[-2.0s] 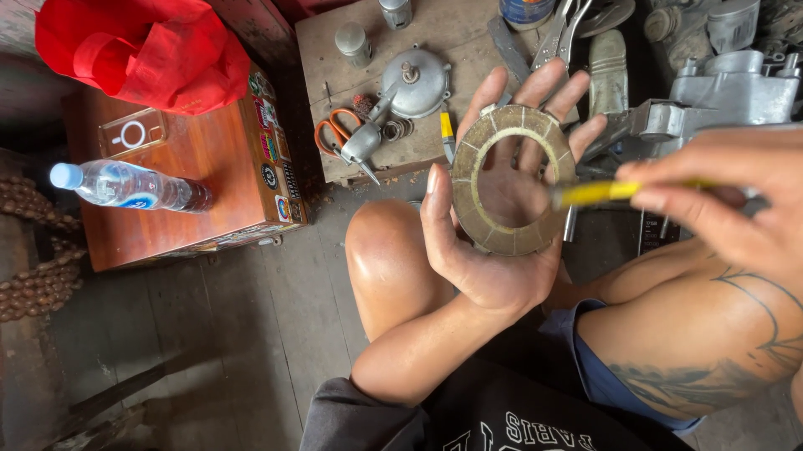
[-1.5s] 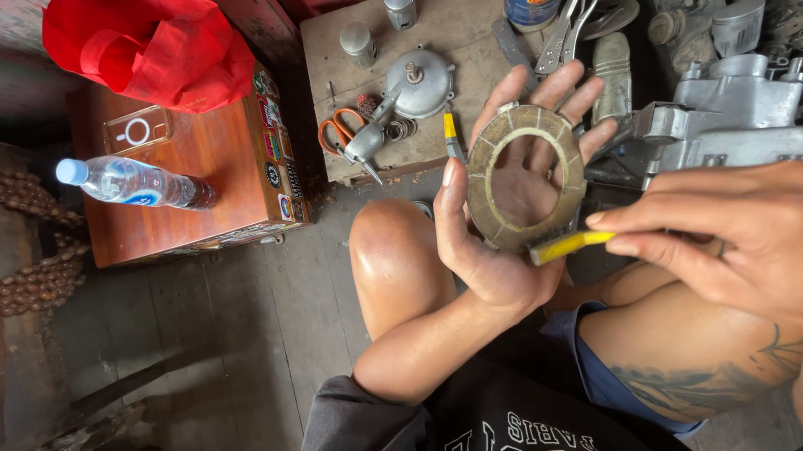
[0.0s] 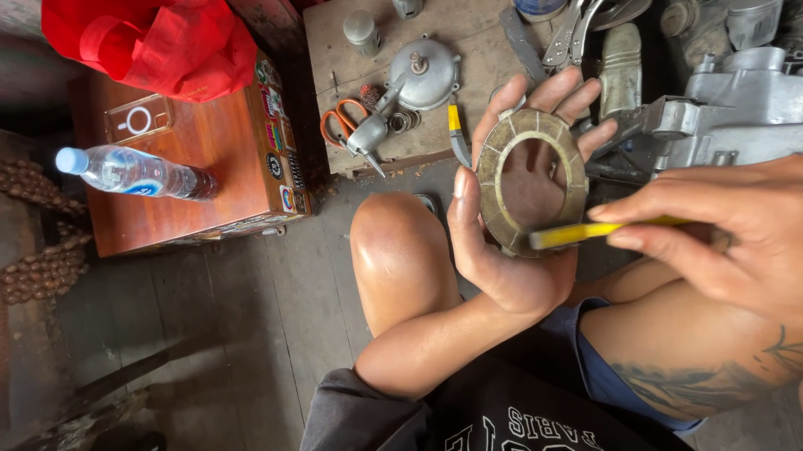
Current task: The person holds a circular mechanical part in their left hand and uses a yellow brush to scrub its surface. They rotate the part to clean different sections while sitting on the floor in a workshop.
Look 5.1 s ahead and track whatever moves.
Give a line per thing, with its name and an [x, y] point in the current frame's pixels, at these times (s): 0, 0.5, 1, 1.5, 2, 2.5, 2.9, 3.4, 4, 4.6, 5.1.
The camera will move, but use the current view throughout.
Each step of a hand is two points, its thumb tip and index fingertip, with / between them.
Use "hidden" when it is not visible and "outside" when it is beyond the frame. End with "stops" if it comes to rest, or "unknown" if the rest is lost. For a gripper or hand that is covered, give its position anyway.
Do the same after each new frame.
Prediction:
ring-shaped clutch plate: [532, 183] [528, 183] [542, 182] [541, 180] [545, 183] [553, 185] [556, 186] [558, 185] [561, 184] [557, 177] [547, 175]
yellow-handled wire brush: [620, 228] [619, 237] [613, 229] [631, 227] [633, 230] [627, 227] [632, 230] [633, 229] [631, 227] [627, 227] [621, 260]
left hand: [464, 176]/[520, 86] [462, 174]/[521, 84] [473, 168]/[534, 85] [474, 163]/[535, 84] [482, 167]/[546, 85] [493, 168]/[560, 88] [496, 168]/[568, 88] [499, 164]/[576, 87] [499, 150]/[581, 81] [489, 140]/[578, 74] [472, 137]/[571, 65]
right hand: [603, 237]/[587, 215] [612, 249]/[594, 223] [612, 238]/[594, 216] [623, 238]/[605, 211] [629, 238]/[607, 212] [625, 237]/[608, 211] [631, 240]/[615, 211] [630, 239]/[614, 213] [629, 241]/[612, 212] [621, 244]/[604, 214] [626, 268]/[604, 238]

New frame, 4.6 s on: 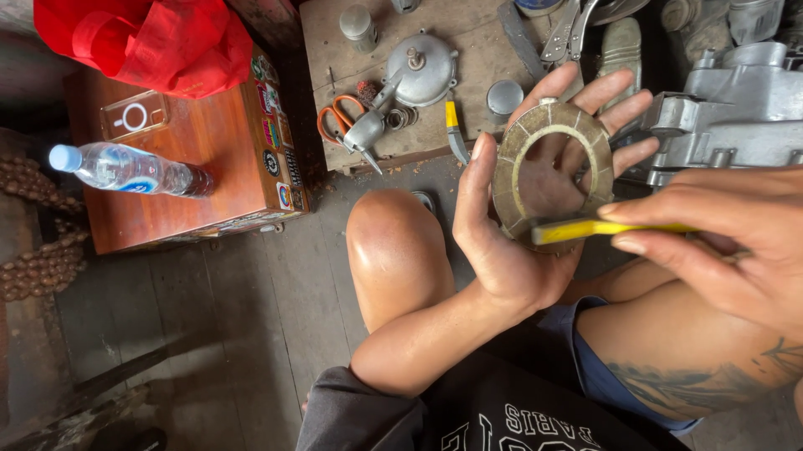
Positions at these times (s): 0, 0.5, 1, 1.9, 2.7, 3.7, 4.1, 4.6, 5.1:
ring-shaped clutch plate: [553, 175] [543, 174] [530, 173] [559, 178] [522, 164] [522, 180] [523, 177] [538, 184] [505, 168]
yellow-handled wire brush: [625, 227] [618, 260] [635, 217] [615, 235] [626, 253] [621, 261] [625, 260] [604, 246] [617, 238]
left hand: [483, 138]/[575, 70] [466, 135]/[569, 61] [454, 130]/[557, 59] [489, 132]/[590, 72] [446, 114]/[543, 52] [456, 165]/[517, 77] [459, 152]/[524, 74] [469, 154]/[539, 79] [436, 136]/[501, 66]
right hand: [618, 244]/[602, 213] [623, 269]/[602, 238] [639, 227]/[616, 208] [626, 243]/[604, 224] [658, 275]/[605, 227] [633, 283]/[597, 248] [630, 279]/[598, 248] [618, 269]/[593, 237] [642, 267]/[601, 238]

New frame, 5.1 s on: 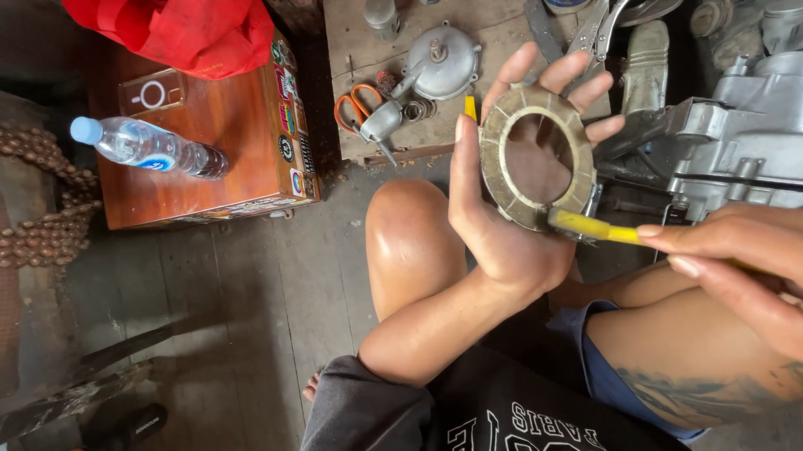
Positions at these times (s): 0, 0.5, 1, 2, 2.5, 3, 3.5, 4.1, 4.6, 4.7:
ring-shaped clutch plate: [537, 158] [562, 159] [592, 153] [616, 160] [634, 184] [627, 181] [630, 180] [623, 177] [646, 204] [638, 198]
yellow-handled wire brush: [646, 237] [633, 232] [685, 201] [694, 211] [730, 155] [696, 186] [723, 176] [719, 179] [737, 148] [742, 156]
left hand: [468, 121]/[540, 51] [491, 101]/[594, 46] [543, 97]/[662, 31] [575, 102]/[691, 46] [567, 124]/[714, 62] [551, 122]/[705, 51] [592, 122]/[704, 50] [590, 122]/[694, 48] [623, 140]/[718, 72] [609, 127]/[715, 63]
right hand: [671, 268]/[628, 236] [671, 252]/[638, 229] [704, 222]/[677, 205] [705, 227]/[689, 212] [723, 172]/[719, 149] [703, 189]/[689, 172] [720, 178]/[720, 157] [714, 175]/[714, 153] [754, 153]/[748, 124] [758, 162]/[748, 134]

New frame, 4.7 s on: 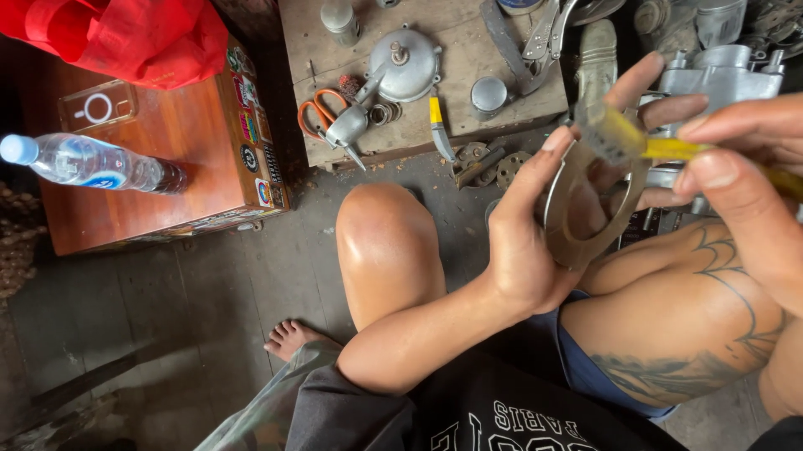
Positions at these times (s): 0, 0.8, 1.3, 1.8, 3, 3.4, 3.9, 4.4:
ring-shaped clutch plate: [596, 195] [597, 193] [585, 181] [596, 195] [605, 212] [604, 210] [589, 201] [563, 183]
yellow-handled wire brush: [688, 150] [679, 147] [670, 171] [661, 216] [596, 222] [591, 230] [663, 180] [635, 235]
left hand: [563, 129]/[657, 64] [561, 131]/[647, 68] [546, 126]/[628, 57] [568, 135]/[654, 89] [596, 141]/[687, 140] [594, 137]/[680, 133] [543, 119]/[667, 108] [519, 113]/[612, 87]
right hand: [701, 156]/[691, 129] [693, 156]/[686, 124] [674, 170]/[665, 141] [678, 224]/[659, 198] [609, 226]/[598, 205] [613, 239]/[595, 214] [665, 194]/[647, 168] [656, 251]/[636, 225]

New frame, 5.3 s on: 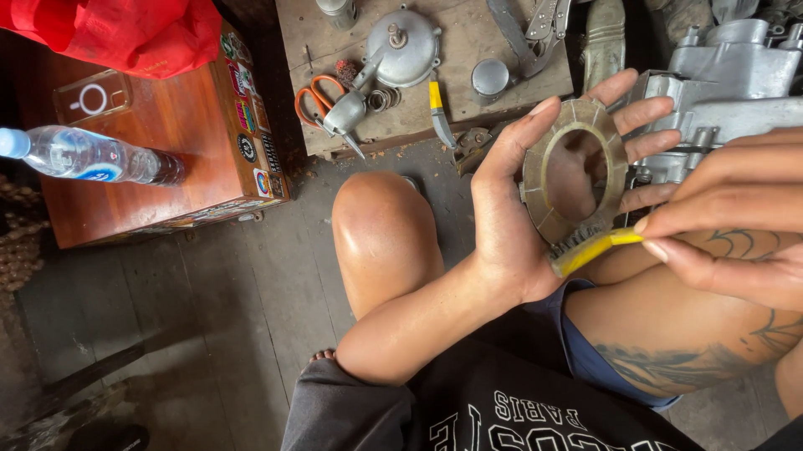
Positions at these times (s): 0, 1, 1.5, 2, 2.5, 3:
ring-shaped clutch plate: [573, 174] [568, 170] [573, 169] [568, 168] [567, 162] [566, 158]
yellow-handled wire brush: [635, 234] [633, 235] [638, 233] [636, 228] [648, 220] [659, 223]
left hand: [548, 103]/[636, 77] [537, 101]/[622, 73] [536, 99]/[635, 64] [530, 103]/[631, 64] [516, 105]/[622, 50] [519, 103]/[620, 46]
right hand: [654, 244]/[635, 223] [652, 239]/[634, 224] [658, 240]/[638, 218] [661, 234]/[641, 212] [657, 232]/[635, 206] [670, 233]/[646, 210]

